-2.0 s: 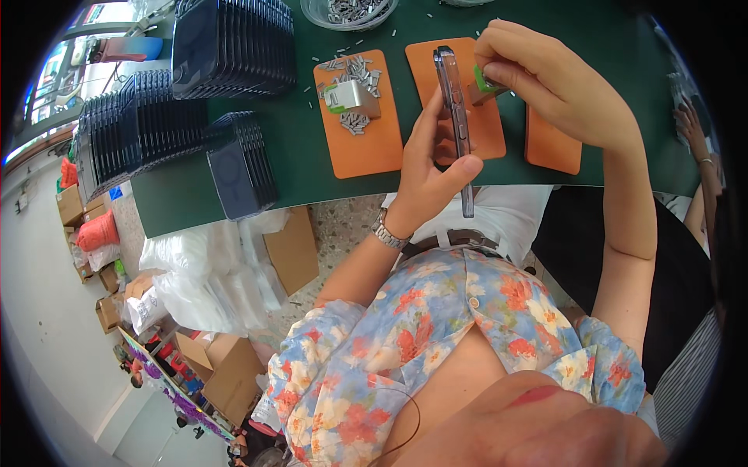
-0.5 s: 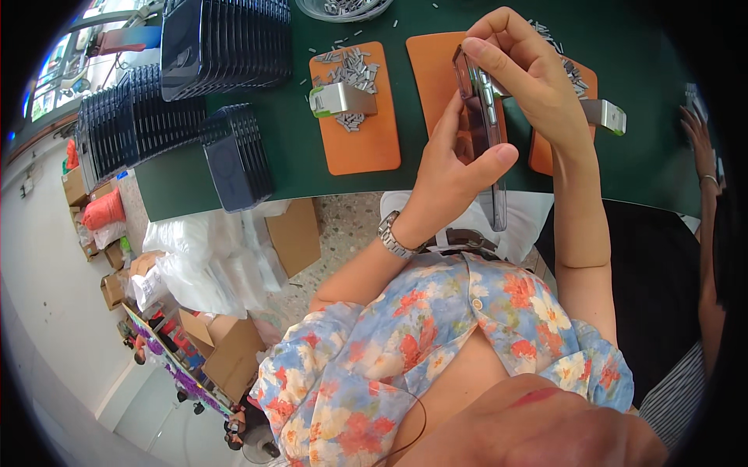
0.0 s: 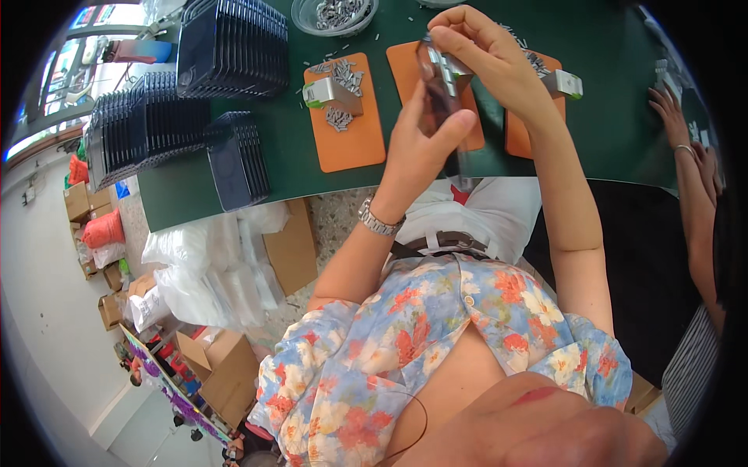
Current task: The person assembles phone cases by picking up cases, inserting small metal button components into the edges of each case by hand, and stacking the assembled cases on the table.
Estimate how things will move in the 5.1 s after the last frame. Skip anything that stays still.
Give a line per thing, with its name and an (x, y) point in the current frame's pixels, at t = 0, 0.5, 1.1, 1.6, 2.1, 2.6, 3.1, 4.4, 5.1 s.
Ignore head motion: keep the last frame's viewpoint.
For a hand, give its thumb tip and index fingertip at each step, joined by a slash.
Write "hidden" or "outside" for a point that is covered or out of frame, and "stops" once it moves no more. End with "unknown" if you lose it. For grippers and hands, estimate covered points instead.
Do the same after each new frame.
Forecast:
clear phone case with dark blue back: (444, 111) (555, 213) (530, 136) (528, 138) (522, 140) (526, 145) (526, 141) (568, 114) (577, 120)
small metal button: hidden hidden hidden hidden (604, 120) (595, 95) (583, 68) hidden hidden
left hand: (468, 121)/(447, 92) (554, 210)/(570, 211) (571, 187)/(547, 128) (563, 194)/(549, 131) (551, 197)/(540, 129) (551, 201)/(542, 132) (546, 200)/(534, 118) (599, 133)/(575, 113) (609, 143)/(591, 141)
right hand: (443, 38)/(441, 30) (628, 171)/(589, 136) (580, 95)/(582, 88) (589, 94)/(586, 91) (607, 129)/(605, 101) (609, 108)/(600, 98) (591, 71)/(588, 73) (571, 38)/(573, 58) (582, 41)/(582, 64)

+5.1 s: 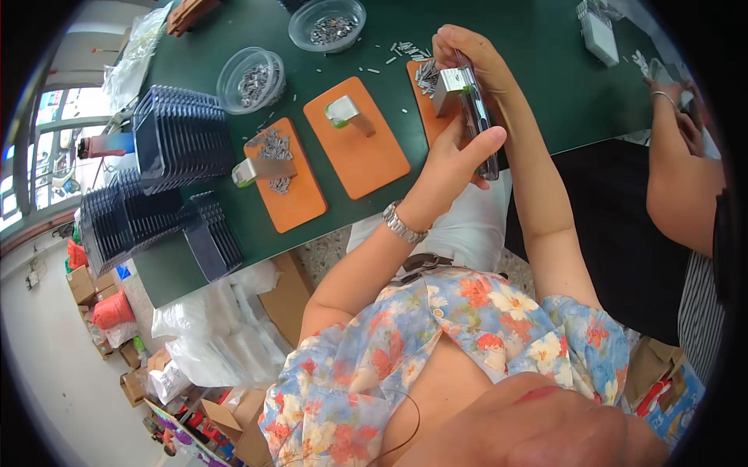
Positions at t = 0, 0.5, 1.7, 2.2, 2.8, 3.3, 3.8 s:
clear phone case with dark blue back: (477, 114) (422, 202) (192, 245) (206, 246) stops
clear phone case with dark blue back: (148, 152) (148, 152) (148, 152) (146, 132) (138, 153) (347, 190) (410, 194)
left hand: (496, 129)/(491, 132) (390, 277)/(342, 220) (206, 254)/(161, 261) (171, 122)/(140, 135) (202, 150)/(152, 122) (360, 241)/(328, 155) (411, 239)/(395, 166)
right hand: (442, 31)/(456, 55) (409, 163)/(412, 187) (585, 372)/(595, 353) (580, 114)/(562, 127) (472, 63)/(466, 58) (466, 66)/(461, 63) (529, 93)/(510, 80)

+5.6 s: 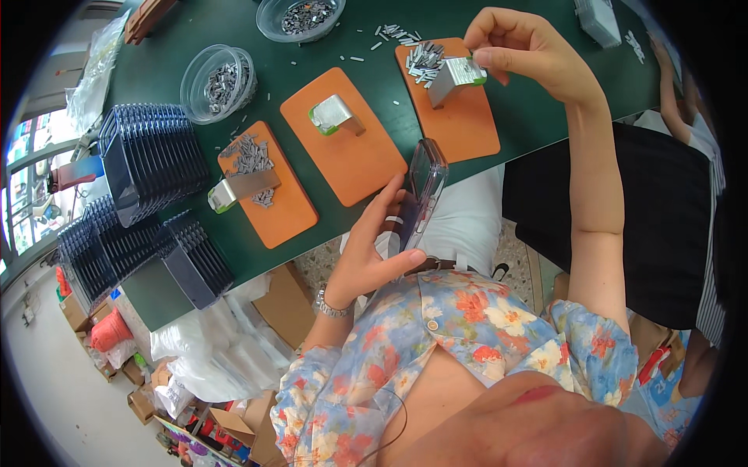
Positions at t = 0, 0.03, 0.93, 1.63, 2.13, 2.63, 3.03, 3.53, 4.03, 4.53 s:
clear phone case with dark blue back: (422, 196) (424, 196) (520, 153) (488, 107) (490, 113) (448, 247) (365, 233) (301, 190) (314, 177) (312, 181)
left hand: (418, 256)/(397, 179) (418, 257)/(398, 179) (548, 203)/(507, 129) (527, 118)/(501, 107) (529, 137)/(513, 127) (413, 322)/(423, 302) (375, 299)/(279, 264) (323, 255)/(256, 204) (328, 249)/(262, 189) (326, 246)/(268, 192)
right hand: (481, 46)/(486, 57) (481, 52)/(482, 59) (556, 47)/(565, 91) (448, 7)/(452, 26) (450, 16)/(470, 39) (438, 266)/(437, 254) (321, 231)/(326, 242) (278, 160)/(266, 141) (269, 128)/(267, 130) (281, 124)/(270, 128)

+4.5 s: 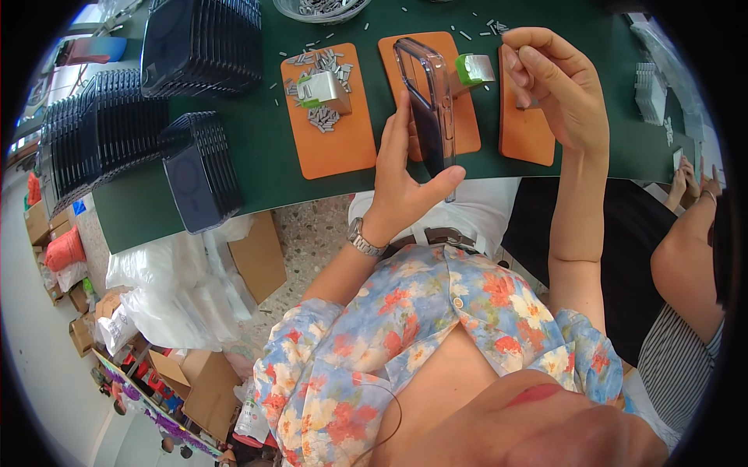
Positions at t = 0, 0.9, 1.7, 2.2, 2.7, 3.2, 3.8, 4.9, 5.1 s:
clear phone case with dark blue back: (429, 113) (430, 117) (453, 116) (477, 108) (453, 116) (231, 189) (243, 161) (279, 122) (269, 118)
left hand: (453, 174)/(405, 97) (455, 175)/(401, 98) (476, 162)/(426, 98) (499, 146)/(456, 100) (473, 228)/(395, 98) (270, 244)/(230, 158) (276, 208)/(242, 135) (282, 161)/(280, 109) (264, 150)/(293, 116)
right hand: (526, 51)/(506, 46) (466, 58)/(465, 65) (531, 84)/(524, 81) (469, 35)/(502, 50) (522, 44)/(507, 31) (260, 114)/(245, 103) (265, 92)/(260, 89) (257, 69)/(266, 73) (259, 60)/(283, 67)

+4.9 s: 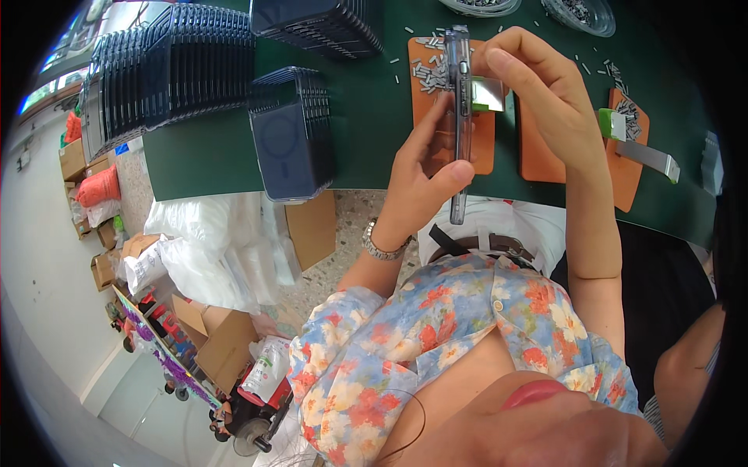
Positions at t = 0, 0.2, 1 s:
clear phone case with dark blue back: (459, 120) (465, 117) (447, 103)
left hand: (471, 167)/(448, 102) (469, 153)/(460, 114) (467, 155)/(434, 100)
right hand: (484, 67)/(487, 74) (480, 57)/(500, 76) (466, 51)/(487, 69)

